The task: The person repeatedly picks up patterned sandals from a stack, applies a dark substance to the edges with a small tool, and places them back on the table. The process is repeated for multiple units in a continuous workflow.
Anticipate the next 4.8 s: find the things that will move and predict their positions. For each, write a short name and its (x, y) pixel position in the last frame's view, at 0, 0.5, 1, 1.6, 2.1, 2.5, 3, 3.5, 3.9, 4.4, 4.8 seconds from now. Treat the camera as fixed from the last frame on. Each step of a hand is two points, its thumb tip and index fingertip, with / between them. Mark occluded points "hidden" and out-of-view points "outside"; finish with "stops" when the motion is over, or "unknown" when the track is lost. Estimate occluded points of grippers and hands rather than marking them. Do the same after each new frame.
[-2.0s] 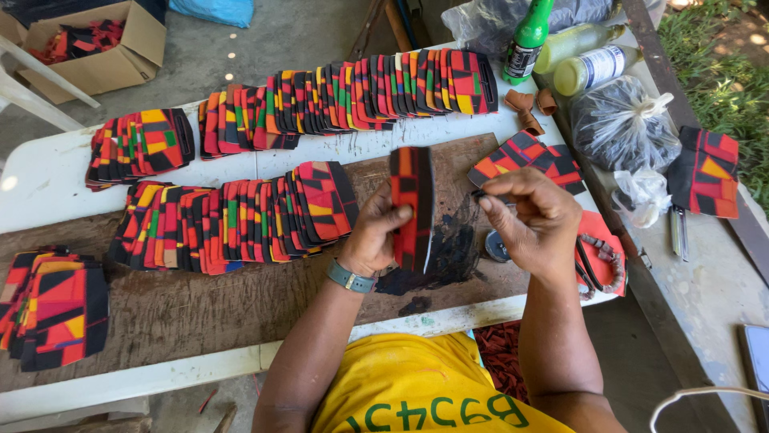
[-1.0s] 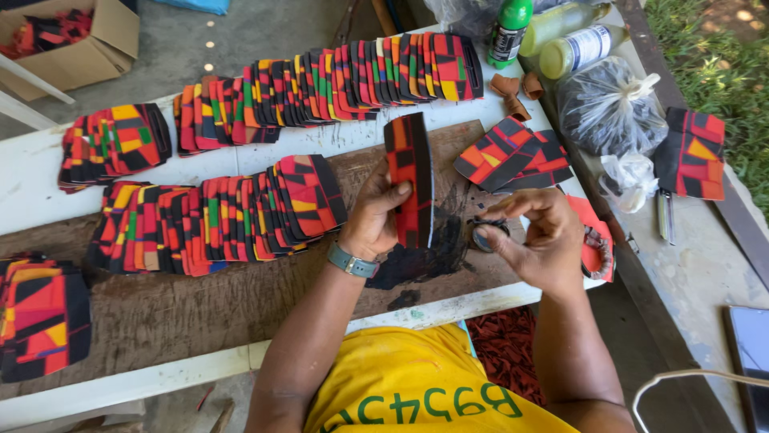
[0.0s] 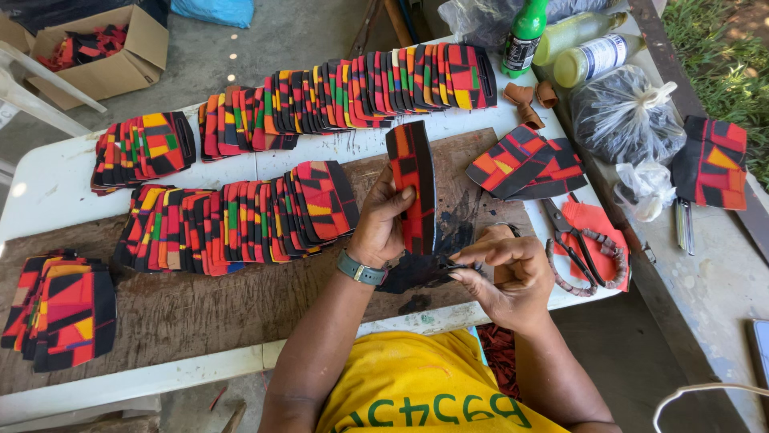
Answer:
red and black patterned sandal piece: (412, 188) (420, 200) (431, 222) (433, 237) (416, 191) (412, 189) (415, 195) (423, 207) (429, 222) (432, 236) (368, 181)
small black-stained applicator: (455, 265) (454, 252) (467, 229) (481, 202) (458, 224) (453, 263) (440, 270) (451, 250) (463, 232) (477, 198) (526, 183)
left hand: (412, 192)/(412, 161) (420, 203)/(423, 172) (425, 224)/(434, 191) (427, 242)/(444, 209) (414, 193)/(417, 166) (410, 193)/(411, 165) (413, 198)/(416, 167) (420, 209)/(420, 172) (422, 223)/(426, 190) (425, 240)/(434, 203) (365, 191)/(343, 140)
right hand: (455, 275)/(496, 260) (448, 257)/(492, 247) (462, 236)/(505, 226) (475, 206)/(520, 199) (455, 232)/(494, 222) (448, 272)/(485, 265) (439, 272)/(473, 273) (444, 256)/(485, 253) (457, 236)/(499, 234) (472, 201)/(514, 198) (524, 190)/(557, 181)

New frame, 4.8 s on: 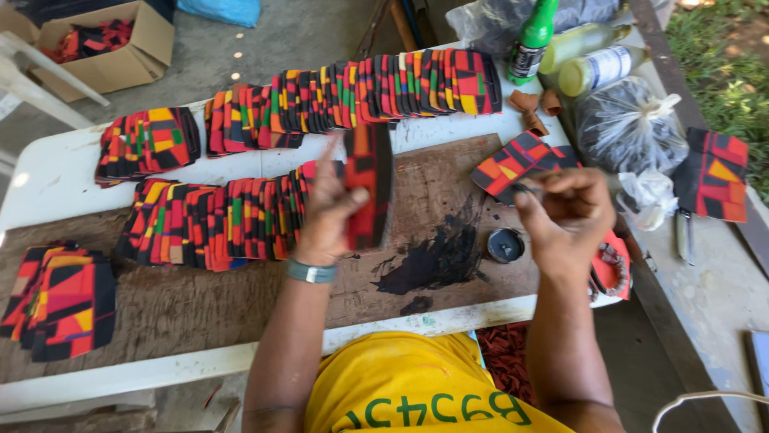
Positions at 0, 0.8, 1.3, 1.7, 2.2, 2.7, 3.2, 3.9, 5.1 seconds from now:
red and black patterned sandal piece: (368, 186) (336, 191) (329, 202) stops
red and black patterned sandal piece: (511, 164) (511, 164) (533, 158) (505, 148) (388, 184) (402, 194) (404, 193) (399, 191) (415, 233)
small black-stained applicator: (523, 189) (553, 225) (546, 225) (533, 220) (500, 225) (489, 209) (443, 204) (448, 228) (450, 231)
left hand: (364, 197)/(343, 146) (395, 179)/(368, 145) (499, 177)/(488, 159) (472, 162)/(456, 150) (379, 196)/(380, 178) (407, 198)/(413, 177) (411, 197)/(417, 174) (403, 195)/(406, 171) (416, 231)/(423, 195)
right hand: (521, 195)/(553, 186) (555, 230)/(577, 226) (546, 231)/(562, 225) (535, 227)/(551, 216) (500, 232)/(506, 218) (495, 217)/(528, 199) (443, 212)/(483, 193) (448, 237)/(484, 226) (446, 238)/(487, 232)

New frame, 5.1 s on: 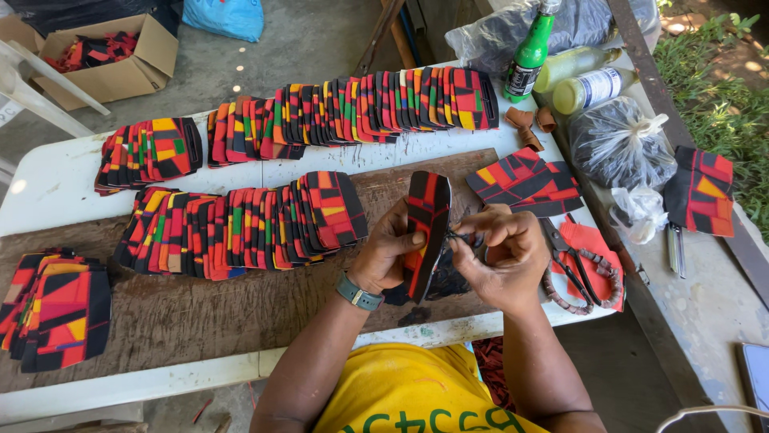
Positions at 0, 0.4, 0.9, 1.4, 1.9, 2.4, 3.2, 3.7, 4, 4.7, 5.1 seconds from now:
red and black patterned sandal piece: (427, 235) (425, 248) (422, 247) (420, 232) (404, 207) (407, 213) (416, 210) (420, 210) (408, 204) (404, 203) (416, 224)
small black-stained applicator: (457, 236) (471, 196) (465, 199) (452, 219) (425, 281) (462, 234) (482, 233) (455, 236) (441, 276) (436, 280) (443, 260)
left hand: (422, 236)/(429, 200) (421, 253)/(433, 219) (419, 254)/(433, 218) (417, 231)/(424, 202) (404, 210)/(404, 185) (408, 218)/(408, 190) (414, 215)/(416, 185) (420, 213)/(422, 186) (408, 208)/(407, 181) (404, 206)/(404, 180) (417, 225)/(419, 193)
right hand: (452, 243)/(494, 238) (469, 208)/(511, 202) (467, 209)/(506, 202) (451, 225)/(487, 217) (426, 282)/(450, 284) (469, 238)/(492, 232) (486, 239)/(520, 229) (451, 242)/(487, 236) (441, 278)/(469, 281) (433, 280)/(454, 271) (442, 268)/(478, 257)

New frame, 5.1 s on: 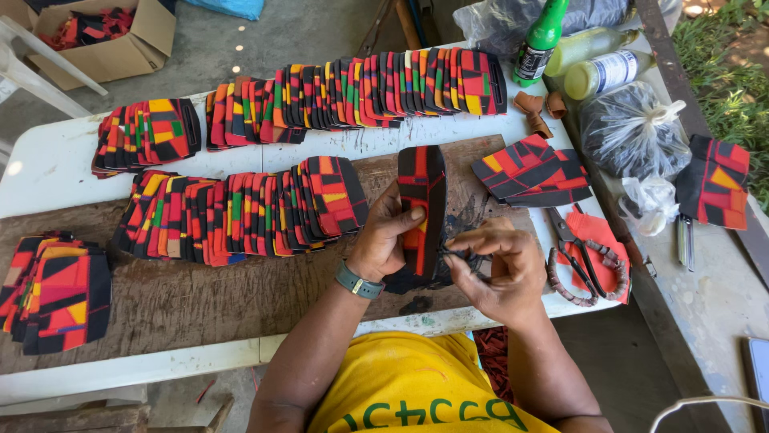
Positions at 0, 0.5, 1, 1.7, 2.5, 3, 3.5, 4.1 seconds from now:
red and black patterned sandal piece: (422, 212) (433, 227) (436, 242) (423, 232) (428, 244) (425, 225) (420, 199) (408, 201)
small black-stained applicator: (449, 250) (467, 227) (479, 192) (463, 216) (470, 213) (477, 194) (449, 220) (444, 265)
left hand: (423, 213)/(425, 180) (425, 229)/(433, 192) (427, 246)/(441, 208) (418, 231)/(430, 199) (422, 243)/(438, 210) (421, 223)/(431, 194) (420, 204)/(425, 176) (411, 203)/(412, 174)
right hand: (448, 259)/(486, 247) (461, 235)/(503, 226) (478, 204)/(522, 194) (465, 219)/(485, 207) (465, 218)/(504, 213) (473, 203)/(513, 191) (447, 228)/(483, 222) (442, 270)/(474, 269)

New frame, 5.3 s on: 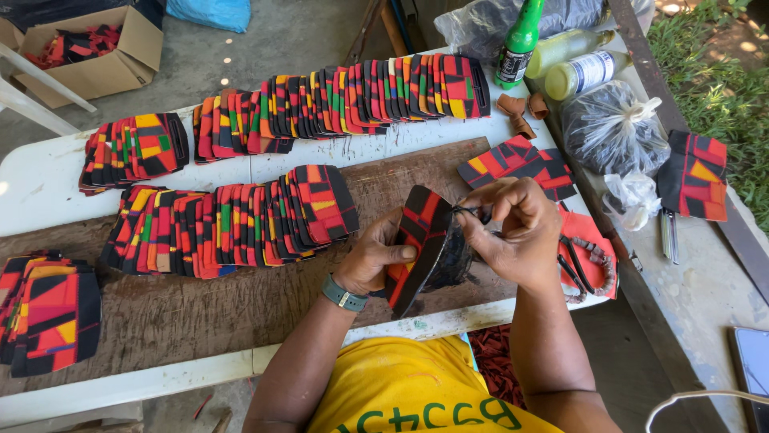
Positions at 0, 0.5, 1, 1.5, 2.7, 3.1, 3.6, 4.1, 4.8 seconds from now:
red and black patterned sandal piece: (417, 249) (335, 187) (348, 190) (331, 197) stops
red and black patterned sandal piece: (499, 162) (499, 162) (499, 162) (508, 159) (409, 184) (428, 192) (425, 215) (413, 230) (424, 227)
small black-stained applicator: (464, 209) (502, 215) (531, 222) (535, 230) (507, 236) (474, 221) (451, 222) (457, 200) (449, 207)
left hand: (412, 252)/(424, 222) (340, 190)/(313, 146) (354, 189)/(328, 144) (482, 183)/(467, 165) (396, 184)/(392, 166) (415, 196)/(418, 170) (415, 215)/(422, 179) (406, 227)/(413, 189) (407, 226)/(416, 185)
right hand: (463, 213)/(503, 212) (505, 222)/(532, 216) (536, 229)/(559, 223) (538, 236)/(550, 230) (513, 237)/(517, 224) (480, 232)/(516, 219) (447, 229)/(485, 221) (461, 207)/(471, 195) (448, 214)/(474, 204)

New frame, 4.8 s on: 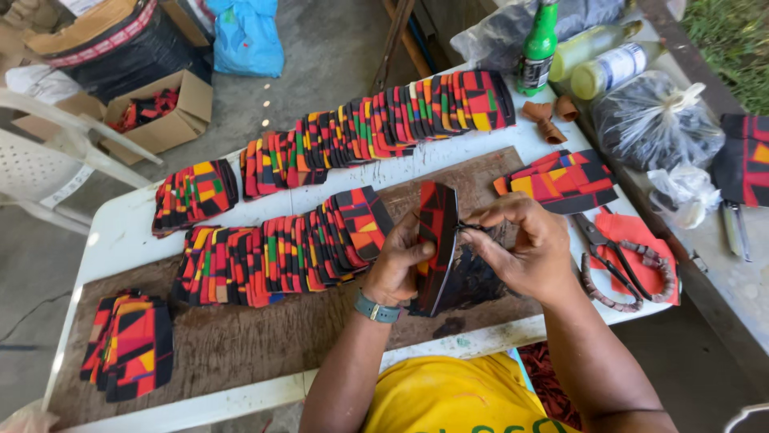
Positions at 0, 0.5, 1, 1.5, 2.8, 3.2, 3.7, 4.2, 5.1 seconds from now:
red and black patterned sandal piece: (434, 247) (423, 229) (409, 214) (419, 216) (415, 223) (412, 225) (425, 252) (419, 257) (417, 234)
small black-stained applicator: (467, 225) (460, 220) (457, 268) (517, 249) (451, 252) (452, 288) (456, 253) (469, 207) (457, 289)
left hand: (432, 247)/(438, 206) (429, 234)/(425, 196) (419, 217)/(408, 190) (427, 226)/(421, 199) (424, 228)/(419, 194) (423, 230)/(417, 197) (429, 255)/(432, 216) (423, 261)/(433, 218) (424, 236)/(420, 197)
right hand: (468, 231)/(491, 219) (465, 229)/(492, 212) (460, 266)/(488, 256) (518, 251)/(526, 237) (456, 261)/(487, 255) (452, 294)/(485, 292) (457, 259)/(496, 256) (474, 215)/(514, 204) (459, 296)/(491, 288)

